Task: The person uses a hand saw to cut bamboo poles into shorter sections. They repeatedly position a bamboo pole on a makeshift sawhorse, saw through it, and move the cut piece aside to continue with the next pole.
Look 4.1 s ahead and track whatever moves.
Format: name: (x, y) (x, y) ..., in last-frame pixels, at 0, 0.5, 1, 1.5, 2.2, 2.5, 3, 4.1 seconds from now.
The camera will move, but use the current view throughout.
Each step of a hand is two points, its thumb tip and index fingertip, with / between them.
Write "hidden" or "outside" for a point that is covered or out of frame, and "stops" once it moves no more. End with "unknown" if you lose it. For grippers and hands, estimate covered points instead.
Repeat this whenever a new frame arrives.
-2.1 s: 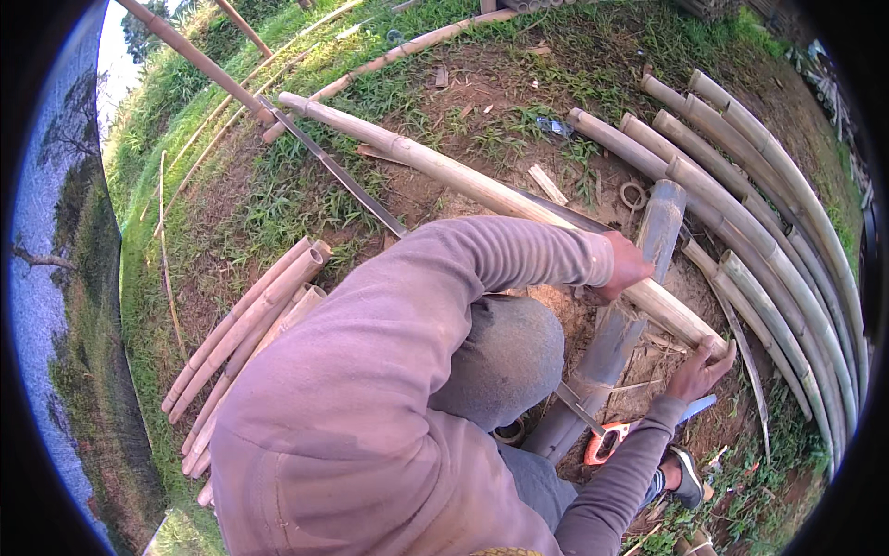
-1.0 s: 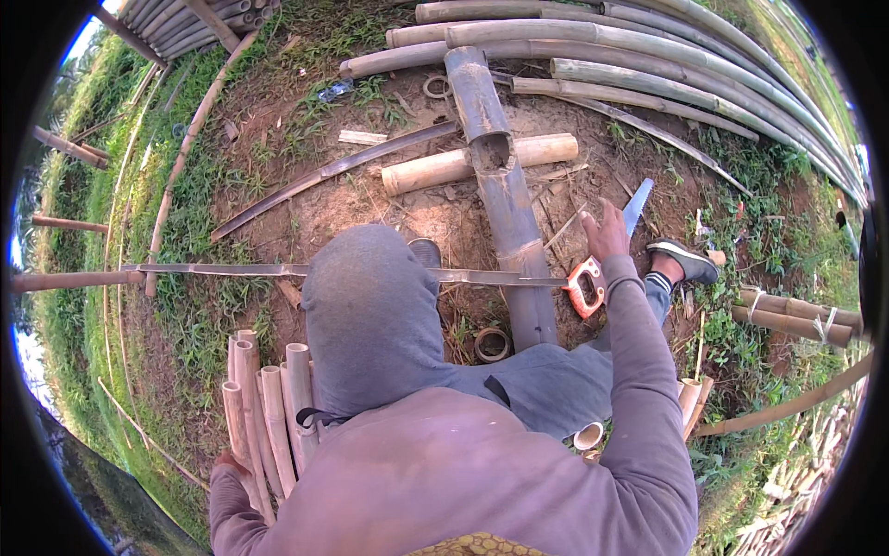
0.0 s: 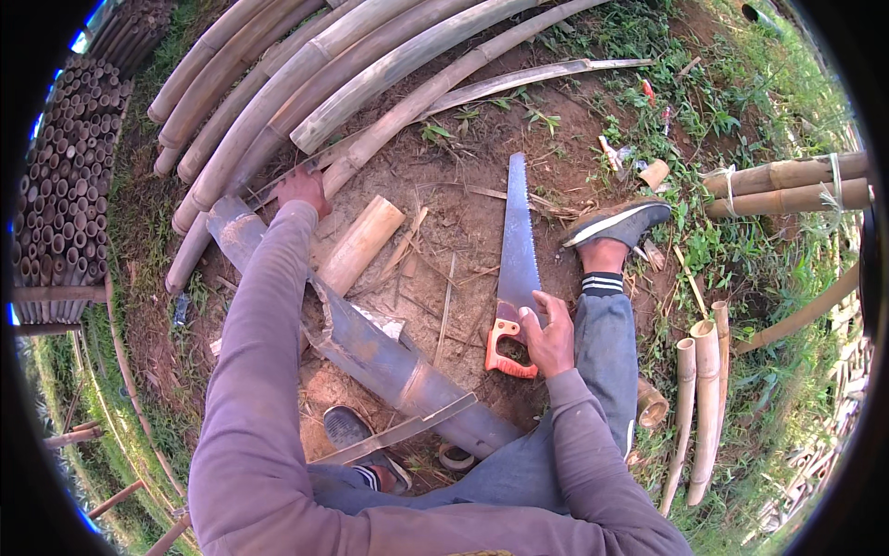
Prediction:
weathered beige bamboo pole: (438, 86) (332, 264) (282, 387) (270, 385) (284, 362) (270, 330) (255, 385) (255, 385)
shorter split bamboo strip: (231, 379) (231, 379) (231, 379) (242, 369) (211, 361) (228, 374) (226, 373) (231, 391)
left hand: (322, 206)/(310, 176) (222, 394)/(212, 358) (218, 497)/(200, 481) (246, 378)/(231, 361) (216, 358)/(209, 342) (232, 371)/(223, 357) (236, 368)/(230, 353) (228, 400)/(220, 386)
right hand: (524, 313)/(535, 295) (537, 261)/(539, 250) (320, 327)/(328, 320) (325, 317)/(299, 276) (382, 262)/(349, 236) (426, 230)/(407, 199) (305, 326)/(289, 279) (286, 371)/(261, 350)

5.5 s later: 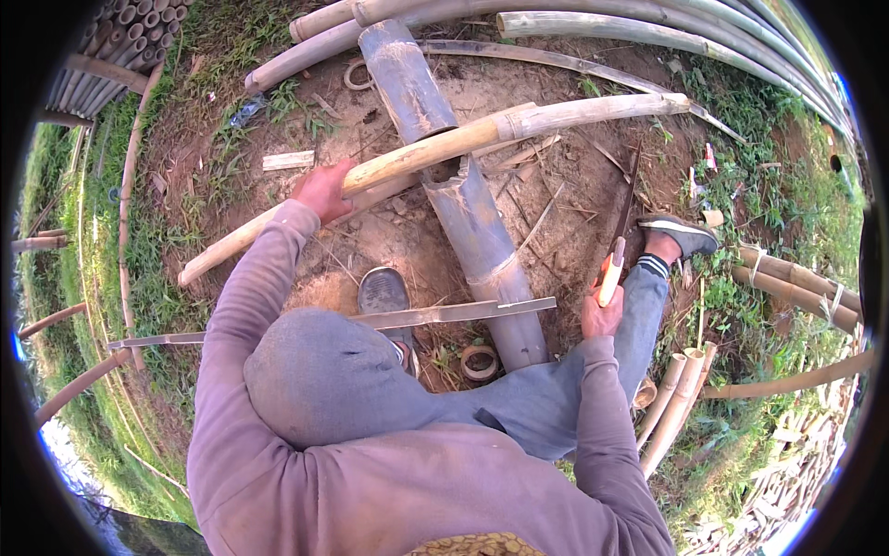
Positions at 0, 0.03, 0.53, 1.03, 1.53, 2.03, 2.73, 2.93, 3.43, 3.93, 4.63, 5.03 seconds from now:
weathered beige bamboo pole: (451, 150) (452, 150) (404, 159) (398, 165) (422, 154) (422, 154) (420, 152) (415, 155) (416, 151) (416, 147) (409, 155) (406, 156)
hand saw with orange handle: (620, 243) (628, 240) (536, 213) (510, 208) (519, 213) (513, 207) (558, 199) (543, 200) (514, 215) (512, 220) (495, 213) (521, 264)
shorter split bamboo strip: (354, 181) (355, 180) (322, 190) (317, 191) (335, 182) (336, 185) (249, 169) (240, 179) stops
left hand: (354, 205)/(351, 167) (352, 205)/(350, 168) (352, 197)/(353, 162) (361, 193)/(367, 157) (353, 195)/(354, 162) (353, 197)/(351, 165) (306, 158)/(278, 124) (366, 190)/(352, 149) (361, 196)/(348, 162) (459, 139)/(449, 110) (479, 141)/(463, 113) (481, 140)/(465, 111)
right hand: (586, 293)/(599, 286) (604, 295)/(612, 292) (569, 292)/(583, 280) (566, 282)/(576, 266) (549, 294)/(575, 258) (548, 276)/(571, 243) (586, 286)/(605, 255) (576, 289)/(595, 259) (542, 299)/(569, 266) (530, 301)/(559, 267) (537, 285)/(562, 253) (550, 334)/(576, 299)

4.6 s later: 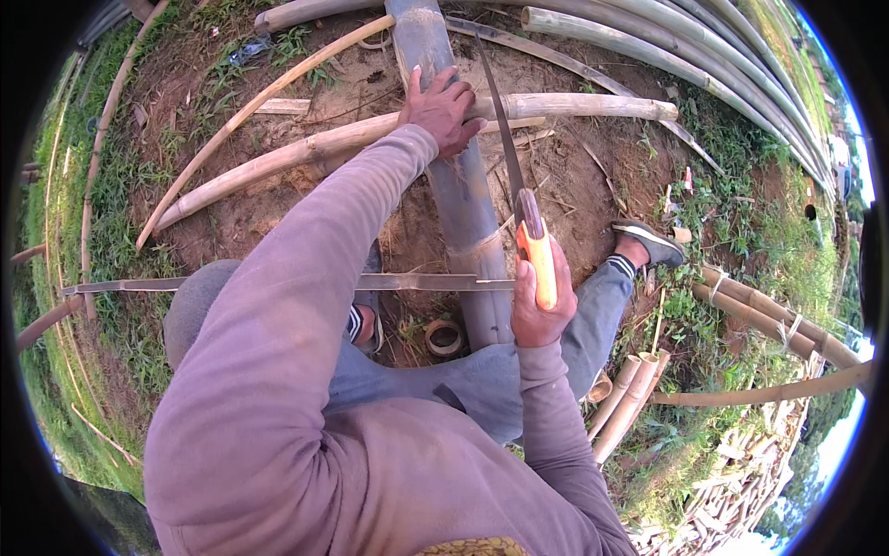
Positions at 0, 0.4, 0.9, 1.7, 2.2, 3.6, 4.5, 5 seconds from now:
hand saw with orange handle: (517, 183) (529, 234) (516, 162) (521, 208) (524, 228) (501, 165) (491, 108) (502, 141)
left hand: (480, 123)/(469, 95) (482, 123)/(471, 93) (398, 154)/(394, 123) (403, 140)/(396, 120) (403, 140)/(395, 118) (399, 135)/(398, 114) (406, 139)/(405, 120) (409, 142)/(398, 115)
right hand: (524, 267)/(551, 240) (531, 315)/(560, 285) (527, 244)/(554, 211) (534, 287)/(559, 255) (534, 307)/(559, 276) (509, 245)/(535, 213) (504, 176)/(529, 146) (511, 220)/(536, 191)

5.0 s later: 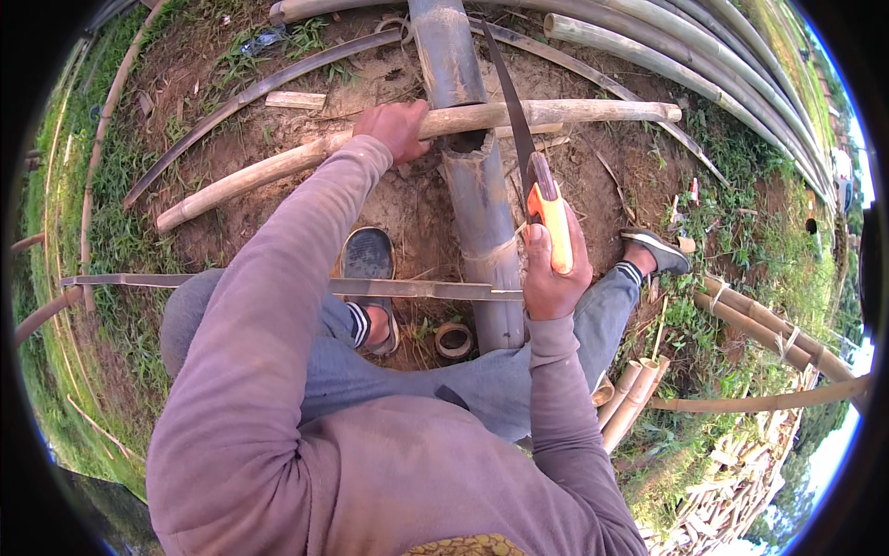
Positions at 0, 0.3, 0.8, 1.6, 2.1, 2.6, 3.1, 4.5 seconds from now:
hand saw with orange handle: (526, 150) (530, 159) (531, 194) (537, 191) (529, 140) (531, 164) (527, 162) (541, 222)
right hand: (532, 229)/(557, 202) (540, 237)/(565, 209) (540, 269)/(566, 240) (540, 270)/(563, 242) (532, 221)/(558, 194) (532, 237)/(559, 209) (531, 243)/(557, 215) (547, 295)/(570, 266)

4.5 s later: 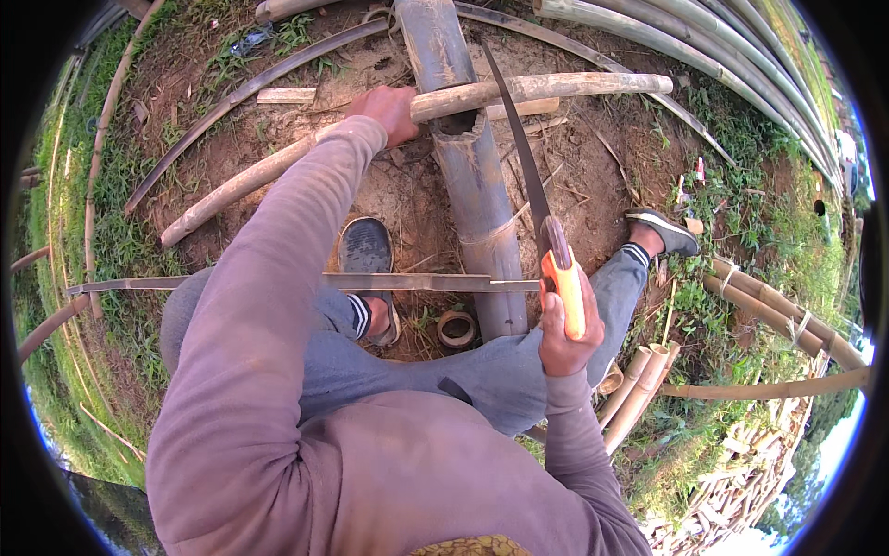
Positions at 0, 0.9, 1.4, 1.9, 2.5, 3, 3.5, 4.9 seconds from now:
weathered beige bamboo pole: (411, 108) (420, 107) (414, 104) (413, 107) (411, 106) (339, 136) (334, 135) hidden
short beige bamboo offcut: hidden hidden hidden hidden hidden (584, 81) (575, 94) (846, 333)
hand saw with orange handle: (538, 203) (534, 152) (518, 115) (532, 175) (512, 112) (534, 180) stops
left hand: (411, 121)/(406, 102) (417, 122)/(404, 103) (416, 123)/(410, 103) (412, 127)/(410, 107) (412, 130)/(409, 111) (405, 131)/(396, 112) (395, 133)/(386, 116) unknown
right hand: (548, 280)/(571, 249) (549, 235)/(578, 203) (541, 191)/(564, 163) (549, 251)/(571, 219) (526, 176)/(550, 153) (569, 189)/(586, 170) (594, 140)/(607, 126) unknown

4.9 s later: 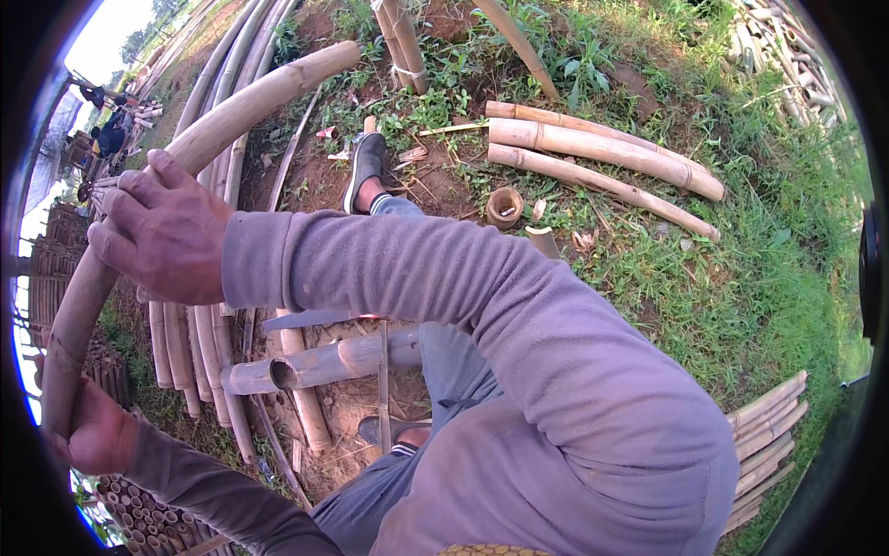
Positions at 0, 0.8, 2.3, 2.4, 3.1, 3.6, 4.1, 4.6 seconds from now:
short beige bamboo offcut: (174, 160) (607, 178) (549, 172) (549, 172) (549, 172) (549, 172) hidden hidden
long greenish-white bamboo pole: (199, 268) (199, 268) (220, 208) (215, 205) (235, 327) (289, 401) (290, 491) (301, 495)
long thin notched bamboo strip: (385, 438) (385, 438) (385, 438) (385, 438) (385, 438) (385, 438) (385, 438) (408, 527)
right hand: (136, 281)/(102, 232) (618, 175)/(612, 151) (395, 273)/(393, 261) (395, 274)/(393, 262) (232, 239)/(242, 249) (263, 306)/(279, 318) (264, 331)/(271, 332) (346, 380)/(326, 380)

